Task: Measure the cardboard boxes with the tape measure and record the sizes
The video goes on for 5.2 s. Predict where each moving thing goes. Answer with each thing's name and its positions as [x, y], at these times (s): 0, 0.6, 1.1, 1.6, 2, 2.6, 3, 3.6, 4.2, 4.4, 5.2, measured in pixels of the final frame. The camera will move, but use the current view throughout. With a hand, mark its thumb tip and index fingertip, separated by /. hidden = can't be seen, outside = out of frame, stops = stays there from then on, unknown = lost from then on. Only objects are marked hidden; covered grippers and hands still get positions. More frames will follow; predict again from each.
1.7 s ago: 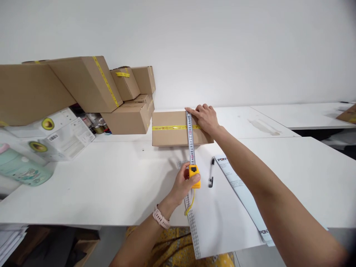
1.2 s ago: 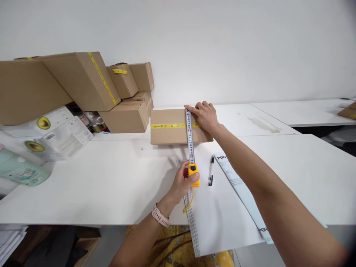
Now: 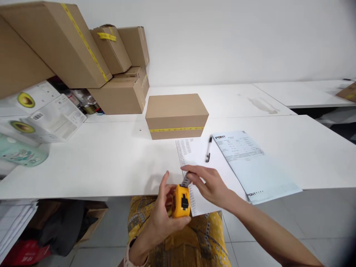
yellow tape measure: [182, 201] [172, 147] stops
black and clear pen: [209, 149] [210, 151] [214, 131] [212, 135] stops
left hand: [187, 216]/[166, 174] [173, 153]/[175, 139] [198, 170]/[196, 151] stops
right hand: [191, 173]/[183, 168] [209, 144]/[207, 142] [202, 130]/[202, 138] [196, 133]/[199, 140] [193, 136]/[198, 138] [194, 138]/[198, 141] stops

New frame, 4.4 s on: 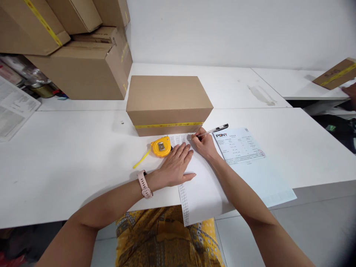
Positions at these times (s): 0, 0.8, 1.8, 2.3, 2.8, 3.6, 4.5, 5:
yellow tape measure: [162, 147] [162, 147] [162, 147] [162, 147] [162, 147] [162, 147] [169, 141] [102, 94]
black and clear pen: [211, 131] [210, 131] [211, 130] [212, 130] [212, 130] [209, 148] [219, 162] [219, 162]
left hand: [195, 175]/[192, 152] [196, 175]/[193, 152] [195, 175]/[192, 152] [195, 175]/[192, 152] [195, 175]/[192, 152] [193, 168]/[193, 155] [178, 151]/[170, 133] [100, 84]/[102, 86]
right hand: [192, 136]/[196, 138] [193, 136]/[196, 137] [193, 136]/[196, 137] [194, 136]/[197, 137] [195, 136]/[197, 137] [215, 136]/[206, 134] [182, 124]/[181, 137] [218, 82]/[224, 89]

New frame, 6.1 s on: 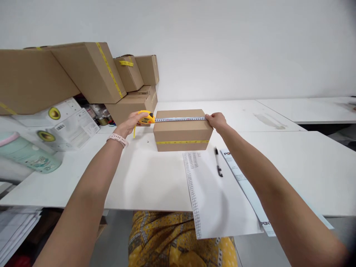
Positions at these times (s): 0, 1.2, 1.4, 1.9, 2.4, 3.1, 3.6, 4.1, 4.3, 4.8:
yellow tape measure: [146, 118] [188, 149] [189, 150] [186, 151] [152, 145] [187, 165] [187, 173] [190, 176] [184, 179] [189, 210]
cardboard box with yellow tape stripe: [182, 130] [182, 130] [182, 130] [182, 130] [182, 129] [185, 124] [185, 125] [186, 125] [185, 125] [183, 138]
left hand: [149, 113]/[150, 115] [188, 132]/[191, 141] [190, 134]/[193, 142] [190, 140]/[190, 144] [151, 136]/[153, 138] [194, 157]/[192, 157] [194, 166]/[191, 162] [196, 170]/[193, 164] [190, 178]/[186, 165] [197, 224]/[192, 193]
right hand: [206, 116]/[210, 121] [185, 110]/[182, 109] [186, 110]/[182, 109] [191, 99]/[189, 99] [213, 113]/[206, 116] [206, 104]/[200, 99] [200, 107]/[192, 103] [200, 107]/[195, 102] [197, 109]/[200, 105] [198, 128]/[202, 120]

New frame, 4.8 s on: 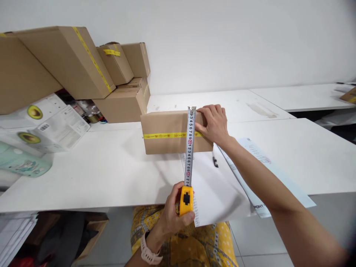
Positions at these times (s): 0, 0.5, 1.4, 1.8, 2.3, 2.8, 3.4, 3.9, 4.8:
yellow tape measure: [187, 202] [187, 199] [187, 198] [159, 137] [164, 117] [162, 115] stops
black and clear pen: [215, 158] [215, 158] [215, 158] [212, 144] [215, 150] [229, 146] [217, 141] [212, 141] [211, 141]
left hand: [195, 214]/[189, 186] [194, 212]/[189, 185] [197, 214]/[176, 174] [172, 147]/[153, 123] [169, 120]/[167, 110] [192, 164]/[191, 155] [194, 168]/[192, 153] stops
right hand: [192, 121]/[196, 112] [218, 108]/[204, 106] [189, 167]/[190, 164] [206, 145]/[212, 146] [214, 145]/[213, 141] [224, 138]/[224, 144] [197, 141]/[202, 144] [196, 143]/[202, 147] [197, 143]/[202, 148]

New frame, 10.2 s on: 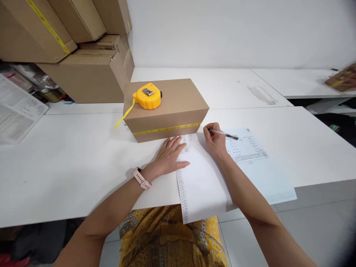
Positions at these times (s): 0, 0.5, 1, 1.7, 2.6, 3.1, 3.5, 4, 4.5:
yellow tape measure: [149, 96] [149, 96] [149, 93] [167, 203] [94, 108] [105, 102] [103, 100] [96, 122] [95, 120]
cardboard box with yellow tape stripe: [166, 110] [166, 110] [166, 110] [166, 110] [166, 110] [166, 110] [163, 108] [166, 124] [166, 125]
black and clear pen: [222, 133] [207, 147] stops
left hand: [188, 162]/[185, 146] [175, 139]/[175, 139] [163, 104]/[148, 82] [179, 218]/[170, 182] [95, 96]/[102, 99] [103, 90]/[110, 95] [103, 86]/[110, 93] [92, 107]/[108, 112] [92, 106]/[107, 108]
right hand: [205, 130]/[205, 131] [212, 134]/[203, 123] [211, 133]/[204, 126] [182, 195]/[174, 203] [209, 88]/[210, 98] [191, 87]/[197, 93] [190, 85]/[187, 93] [198, 105]/[195, 109] [197, 103]/[196, 111]

